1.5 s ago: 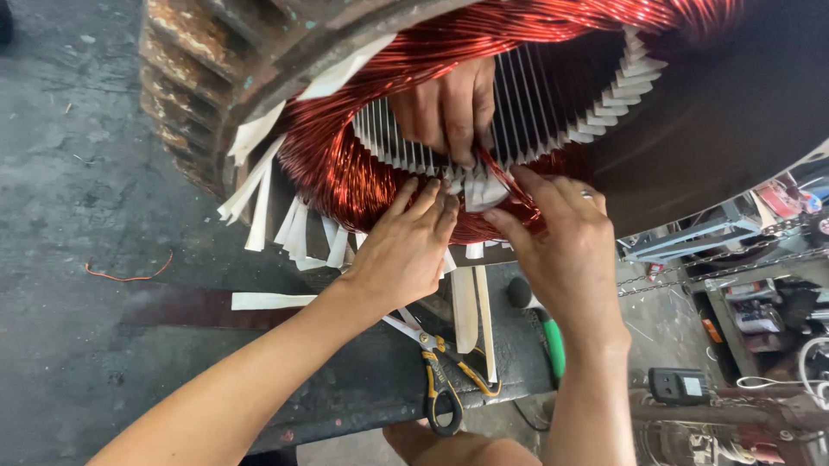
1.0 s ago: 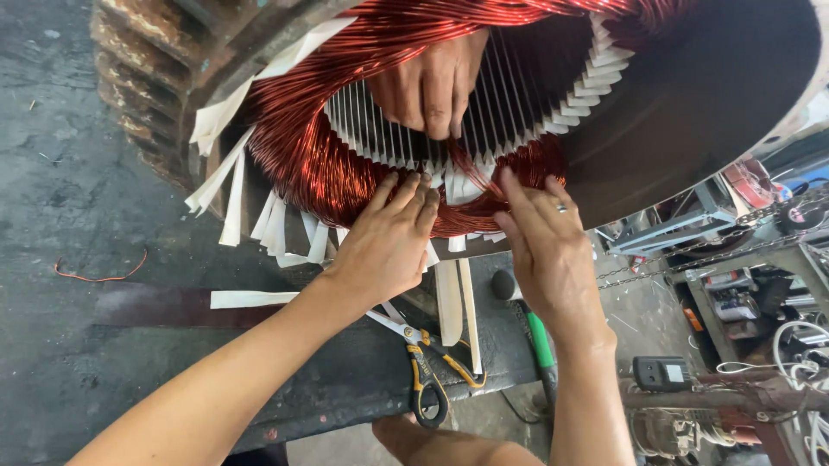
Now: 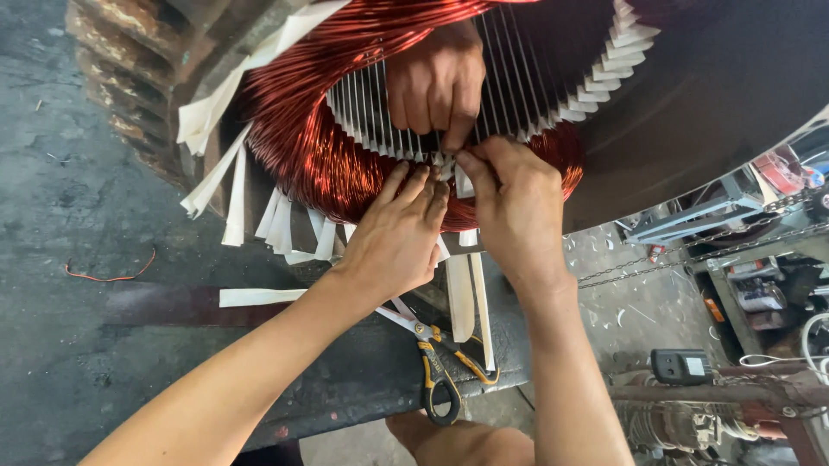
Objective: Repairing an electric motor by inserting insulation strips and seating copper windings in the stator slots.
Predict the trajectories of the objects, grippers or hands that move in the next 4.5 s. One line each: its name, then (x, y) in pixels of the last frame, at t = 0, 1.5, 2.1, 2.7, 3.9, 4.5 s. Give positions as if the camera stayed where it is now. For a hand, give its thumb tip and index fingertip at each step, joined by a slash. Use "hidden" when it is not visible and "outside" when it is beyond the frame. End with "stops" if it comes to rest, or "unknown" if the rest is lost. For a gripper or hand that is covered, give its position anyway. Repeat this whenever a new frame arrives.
copper wire coil bundle: (557, 158) (550, 169) (549, 172) stops
left hand: (433, 240)/(447, 193) (434, 241)/(441, 195) (433, 238)/(441, 190) (436, 238)/(441, 189) (442, 247)/(453, 178) (430, 238)/(438, 174)
right hand: (460, 154)/(470, 159) (440, 186)/(444, 179) (448, 198)/(440, 178) (454, 204)/(439, 177) (456, 221)/(454, 214) (458, 225)/(434, 188)

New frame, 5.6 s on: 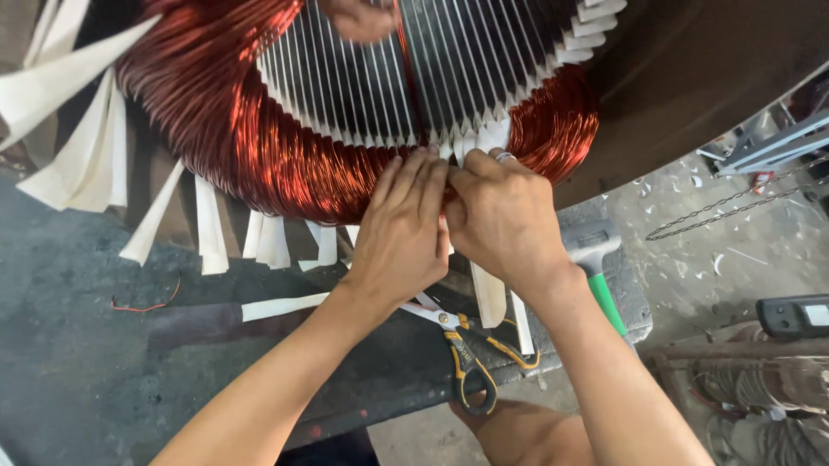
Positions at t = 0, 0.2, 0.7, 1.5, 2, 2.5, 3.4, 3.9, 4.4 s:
left hand: (437, 224)/(442, 160) (437, 227)/(445, 168) (446, 223)/(445, 174) (439, 200)/(442, 166) stops
right hand: (461, 200)/(458, 196) (473, 173)/(455, 162) (459, 181)/(436, 162) (455, 180)/(444, 156) (454, 181)/(444, 160) (457, 184)/(447, 160) (453, 175)/(446, 161) stops

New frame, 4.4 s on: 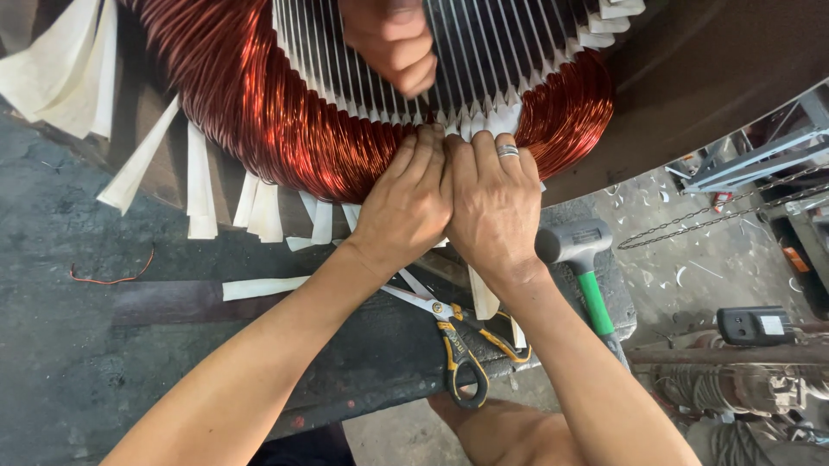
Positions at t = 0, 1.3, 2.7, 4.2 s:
folded white insulation strip: (266, 286) (266, 286) (266, 286) (505, 132)
copper wire coil bundle: (567, 119) (567, 117) (563, 101) (563, 101)
left hand: (443, 179)/(449, 147) (445, 175)/(450, 149) (446, 168)/(453, 159) (463, 178)/(458, 152)
right hand: (466, 158)/(458, 147) (462, 166)/(459, 144) (523, 336)/(497, 324) (490, 136)/(493, 107)

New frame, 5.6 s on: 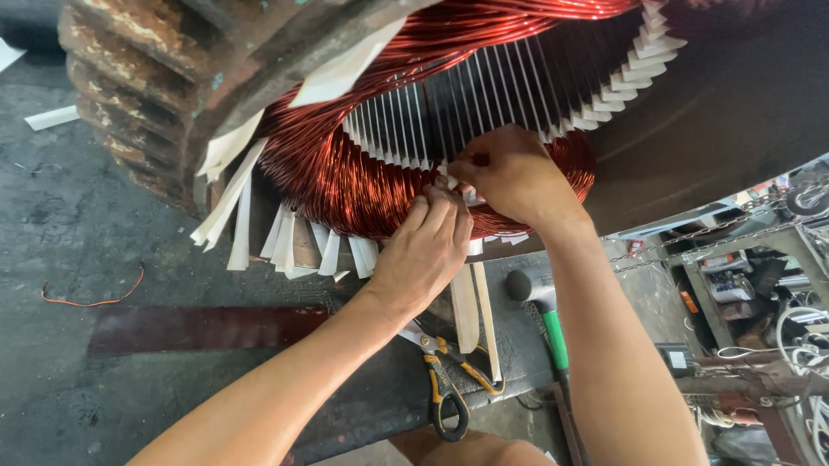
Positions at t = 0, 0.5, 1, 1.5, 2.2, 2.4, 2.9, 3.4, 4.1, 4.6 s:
left hand: (447, 228)/(452, 202) (445, 232)/(452, 208) (438, 237)/(452, 211) (431, 244)/(440, 218) (433, 238)/(436, 212) (431, 234)/(438, 206) (427, 244)/(435, 216) (432, 237)/(435, 208) (430, 226)/(431, 217) (416, 218)/(408, 184)
right hand: (455, 166)/(453, 169) (454, 167)/(454, 169) (446, 175)/(451, 169) (444, 167)/(448, 164) (446, 165)/(449, 164) (440, 166)/(444, 162) (440, 168)/(447, 167) (436, 168)/(442, 170) (441, 167)/(444, 168) (433, 168)/(439, 168)

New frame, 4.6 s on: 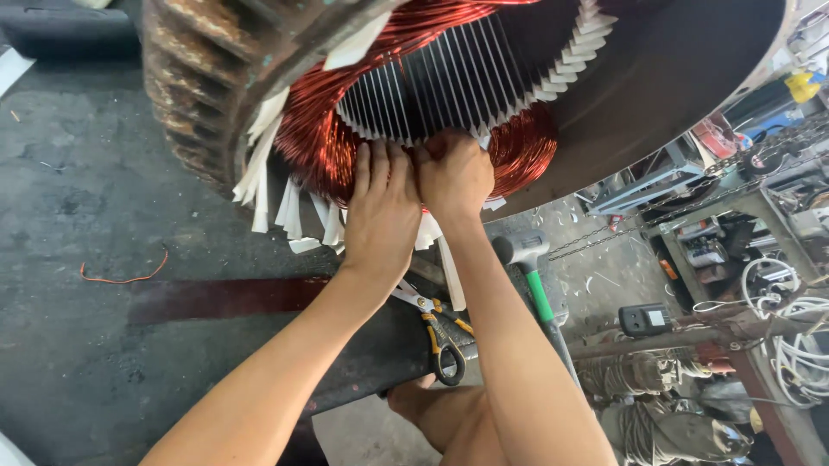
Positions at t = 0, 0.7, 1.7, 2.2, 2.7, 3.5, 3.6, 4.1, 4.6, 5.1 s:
folded white insulation strip: hidden hidden hidden hidden hidden (432, 161) (432, 163) (431, 223) (430, 289) (469, 276)
left hand: (409, 194)/(400, 164) (407, 189)/(404, 159) (432, 163)/(408, 160) (427, 165)/(416, 176) (424, 160)/(412, 172) (449, 216)/(445, 179) (448, 212)/(445, 181) (438, 206)/(438, 181) (439, 195)/(442, 174) (439, 197)/(442, 169)
right hand: (420, 150)/(425, 149) (424, 152)/(431, 147) (433, 195)/(440, 166) (450, 217)/(451, 173) (454, 213)/(454, 169) (441, 152)/(428, 150) (441, 149)/(434, 155) (443, 152)/(442, 152) (445, 295)/(435, 290) (463, 266)/(451, 261)

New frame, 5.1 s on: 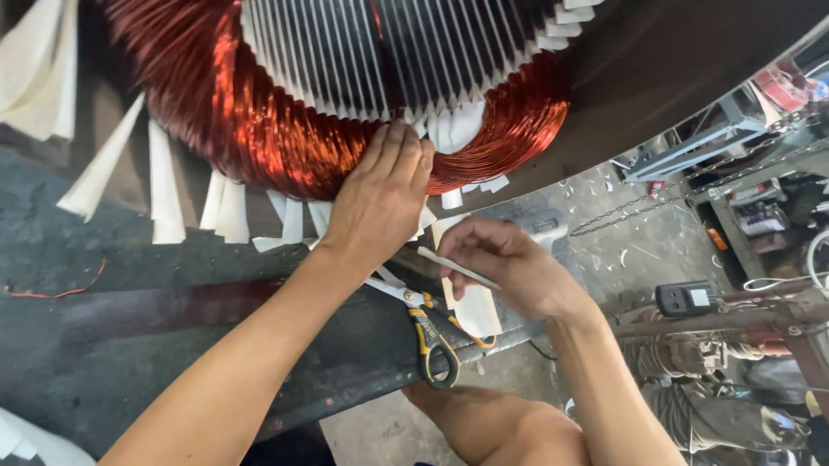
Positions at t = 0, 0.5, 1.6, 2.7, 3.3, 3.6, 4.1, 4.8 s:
folded white insulation strip: (459, 268) (464, 225) (410, 124) hidden hidden hidden hidden hidden
left hand: (422, 174)/(423, 141) (417, 176)/(423, 146) (419, 179)/(425, 157) (415, 196)/(424, 173) (420, 192)/(423, 175) (414, 189)/(416, 182) (401, 191)/(406, 186) (383, 185)/(394, 171)
right hand: (452, 255)/(437, 250) (467, 251)/(454, 202) (421, 116)/(424, 121) (402, 118)/(408, 109) (410, 120)/(412, 115) (408, 119)/(411, 116) (401, 114)/(409, 117) (397, 122)/(410, 120)

